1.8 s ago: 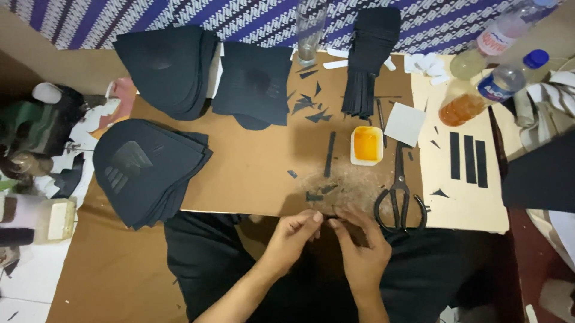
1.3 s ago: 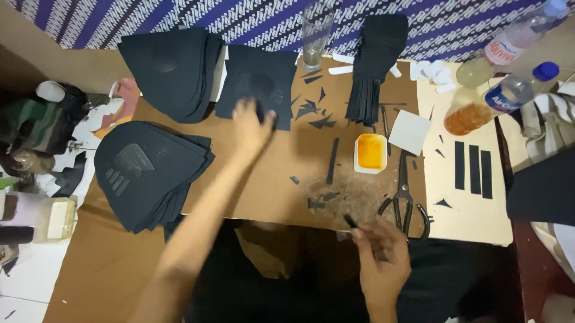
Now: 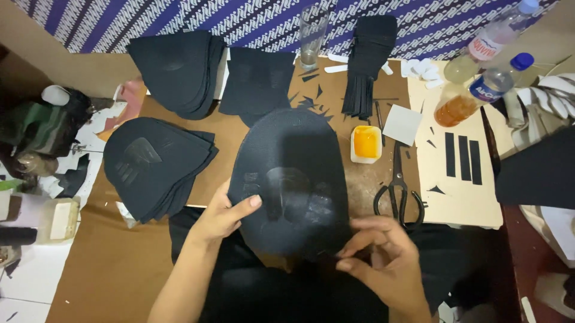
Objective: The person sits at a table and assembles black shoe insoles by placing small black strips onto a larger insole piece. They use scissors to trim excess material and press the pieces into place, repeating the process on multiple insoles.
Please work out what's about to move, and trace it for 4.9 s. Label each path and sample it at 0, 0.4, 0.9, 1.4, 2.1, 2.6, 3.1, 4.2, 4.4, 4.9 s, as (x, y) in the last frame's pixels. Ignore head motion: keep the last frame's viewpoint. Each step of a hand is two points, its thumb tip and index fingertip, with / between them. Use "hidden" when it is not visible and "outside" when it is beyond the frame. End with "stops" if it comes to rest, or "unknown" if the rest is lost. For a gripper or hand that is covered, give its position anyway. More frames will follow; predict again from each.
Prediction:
black insole piece with glossy emblem: (289, 184) (297, 213) (303, 189) (301, 197) (298, 198) (293, 199) (294, 199) (291, 202) (289, 200) (279, 196)
small black strip: (329, 256) (316, 243) (337, 245) (332, 244) (328, 245) (325, 241) (326, 242) (321, 240) (320, 237) (312, 229)
left hand: (257, 198)/(265, 173) (291, 298)/(314, 234) (298, 232)/(293, 205) (305, 246)/(302, 218) (303, 259)/(304, 243) (301, 246)/(297, 218) (300, 250)/(298, 227) (303, 252)/(303, 249) (297, 251)/(293, 228) (280, 238)/(274, 209)
right hand: (338, 263)/(353, 223) (330, 257)/(352, 243) (347, 260)/(369, 245) (342, 257)/(362, 239) (340, 251)/(362, 241) (334, 250)/(355, 243) (333, 252)/(354, 240) (329, 242)/(351, 237) (326, 240)/(350, 236) (329, 252)/(349, 231)

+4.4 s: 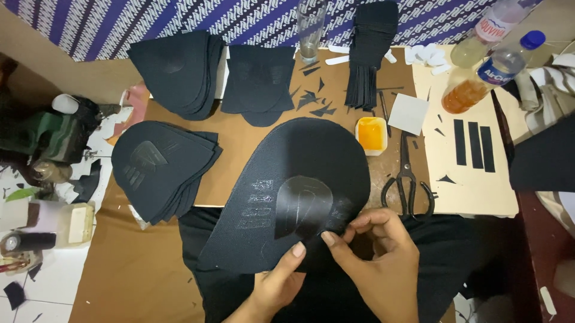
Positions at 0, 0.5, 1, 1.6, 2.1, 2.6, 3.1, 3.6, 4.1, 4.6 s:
black insole piece with glossy emblem: (291, 197) (281, 193) (281, 196) (285, 201) (281, 197) (228, 183) (237, 166) (256, 178) stops
small black strip: (323, 233) (314, 225) (316, 230) (323, 233) (322, 231) (256, 205) (261, 175) (275, 187) stops
left hand: (301, 248)/(296, 225) (283, 235)/(277, 206) (294, 243)/(288, 219) (290, 242)/(281, 212) (274, 236)/(276, 209) (226, 215)/(233, 195) (242, 181)/(246, 170) (268, 231)/(279, 228) (303, 220)/(304, 213) (312, 244)/(294, 260)
right hand: (328, 236)/(352, 231) (331, 248)/(349, 226) (343, 245)/(382, 201) (319, 238)/(336, 181) (305, 228)/(315, 207) (311, 221)/(319, 168) (333, 188)/(340, 178) (331, 218)/(339, 204) (321, 234)/(322, 210) (327, 195)/(320, 173)

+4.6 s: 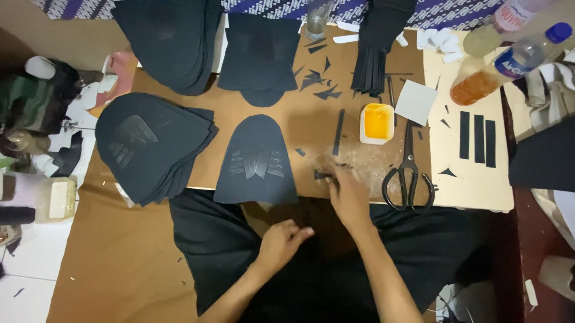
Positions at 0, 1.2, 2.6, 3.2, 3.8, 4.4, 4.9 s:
black insole piece with glossy emblem: (256, 162) (256, 162) (267, 166) stops
small black strip: (323, 175) (314, 205) (310, 196) (285, 175) (282, 171) stops
left hand: (311, 231)/(292, 246) (315, 208)/(310, 192) (257, 176)/(233, 159) (276, 189)/(278, 175) (278, 191)/(278, 174) stops
right hand: (330, 182)/(325, 159) (318, 209)/(314, 169) (317, 199)/(321, 185) (289, 173)/(300, 163) (287, 172)/(297, 164) (288, 173)/(298, 163) (285, 183)/(287, 173)

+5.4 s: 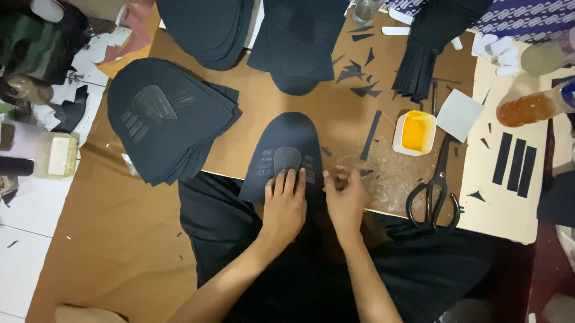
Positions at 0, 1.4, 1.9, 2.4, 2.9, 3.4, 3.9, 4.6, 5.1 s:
small black strip: (366, 172) (366, 172) (366, 172) (365, 178) (387, 175) (315, 190) (315, 166) (309, 162) (312, 162)
left hand: (300, 194)/(304, 172) (316, 197)/(315, 177) (319, 200)/(321, 176) (300, 191)/(303, 178) (297, 184)/(300, 176) (311, 190)/(310, 190) (287, 167)/(293, 161) (300, 178)/(303, 172) (306, 182)/(309, 163)
right hand: (328, 170)/(335, 173) (396, 191)/(406, 188) (370, 182)/(368, 170) (368, 180)/(366, 173) (393, 180)/(407, 164) (323, 195)/(334, 167) (319, 166)/(330, 157) stops

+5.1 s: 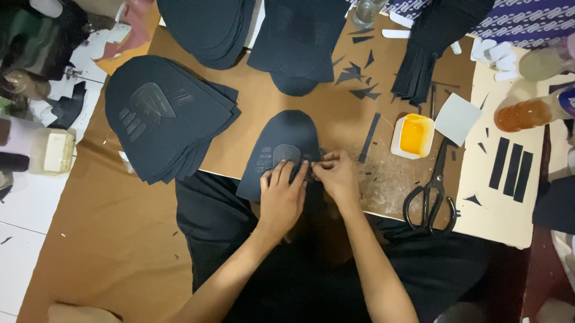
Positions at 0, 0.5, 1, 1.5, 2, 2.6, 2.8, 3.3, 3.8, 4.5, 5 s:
short black strip: (324, 152) (325, 152) (327, 153) (327, 152) (317, 202) (312, 188) (311, 181) (308, 156) stops
left hand: (303, 183)/(306, 164) (303, 183)/(307, 165) (305, 182)/(308, 165) (293, 176)/(295, 158) (313, 206)/(314, 202) (310, 188)/(308, 188) (308, 181)/(306, 179) (301, 173)/(305, 164) (301, 175)/(304, 164) (293, 176)/(299, 165) (300, 177)/(308, 156)
right hand: (316, 165)/(325, 159) (317, 160)/(331, 161) (333, 155)/(344, 150) (333, 160)/(340, 146) (323, 207)/(331, 183) (315, 192)/(326, 179) (315, 181)/(326, 169) (312, 157)/(323, 148) (313, 158)/(325, 154) stops

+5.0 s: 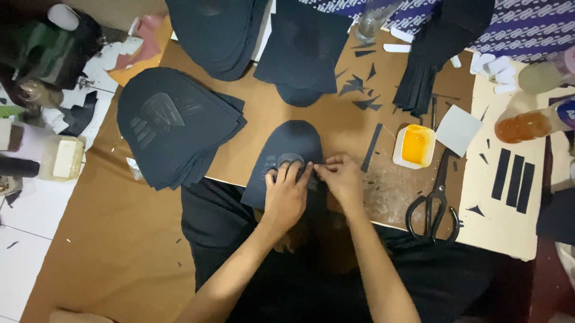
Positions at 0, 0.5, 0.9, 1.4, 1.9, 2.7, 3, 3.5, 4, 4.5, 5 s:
black insole piece with glossy emblem: (287, 166) (287, 166) (287, 166) (287, 166) (302, 175) (312, 205) (318, 215) (322, 218) (318, 214) (303, 219) (284, 147)
small black strip: (312, 187) (312, 187) (312, 187) (312, 187) (324, 190) hidden hidden hidden (350, 241) hidden hidden
small black strip: (311, 179) (311, 179) (311, 179) (311, 179) (324, 183) hidden hidden hidden (348, 232) hidden hidden
small black strip: (311, 173) (311, 173) (311, 173) (311, 173) (323, 176) hidden hidden hidden (348, 223) hidden hidden
short black strip: (314, 165) (314, 166) (314, 164) (314, 164) (322, 168) hidden hidden hidden (345, 213) hidden hidden
left hand: (303, 186)/(312, 165) (301, 185)/(312, 167) (293, 178)/(302, 165) (280, 175)/(285, 167) (288, 176)/(273, 160) (290, 212)/(292, 178) (295, 219)/(298, 185) (296, 219)/(298, 186) (290, 213)/(290, 180) (288, 207)/(288, 199) (250, 148)/(265, 137)
right hand: (317, 166)/(327, 163) (322, 166)/(333, 164) (314, 161)/(332, 160) (327, 158)/(339, 161) (338, 195)/(346, 193) (340, 224)/(349, 201) (343, 225)/(352, 204) (350, 227)/(365, 196) (338, 246)/(350, 208) (328, 231)/(341, 201) (365, 174)/(381, 164)

